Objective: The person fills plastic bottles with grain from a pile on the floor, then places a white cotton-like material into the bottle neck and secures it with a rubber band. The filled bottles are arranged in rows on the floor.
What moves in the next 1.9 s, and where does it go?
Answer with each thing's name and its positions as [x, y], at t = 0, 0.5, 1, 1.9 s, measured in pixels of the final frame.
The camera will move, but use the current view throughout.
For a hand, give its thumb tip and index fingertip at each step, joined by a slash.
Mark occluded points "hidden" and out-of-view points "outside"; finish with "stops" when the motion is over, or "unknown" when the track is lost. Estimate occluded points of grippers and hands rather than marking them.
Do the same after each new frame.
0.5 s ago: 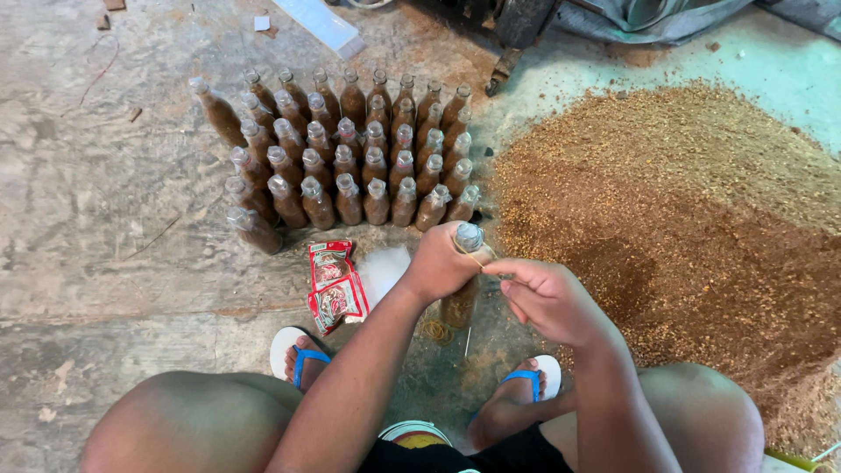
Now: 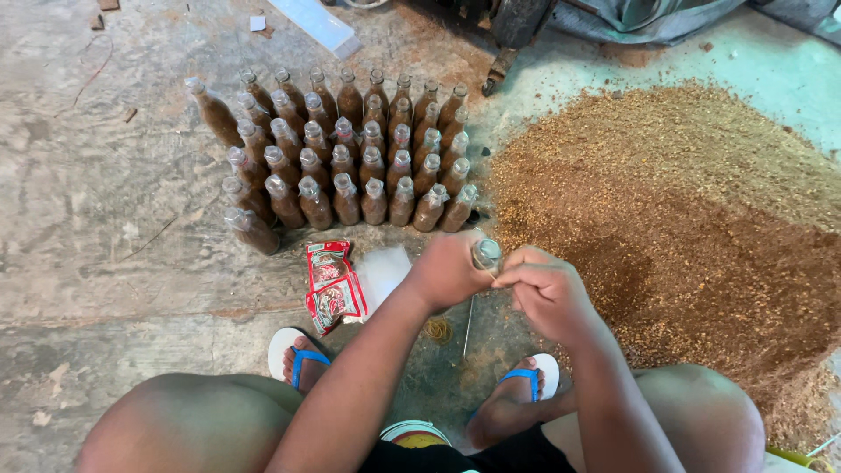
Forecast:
grain-filled bottle with plastic-covered top: [484, 259] [491, 265] [509, 282] [477, 287]
yellow rubber band: [490, 272] [487, 275] [496, 284] [512, 258]
left hand: [503, 276]/[485, 265] [506, 281]/[487, 269] [510, 291]/[496, 281] [499, 263]/[492, 261]
right hand: [524, 280]/[491, 286] [506, 284]/[504, 275] [500, 306]/[507, 274] [560, 268]/[564, 275]

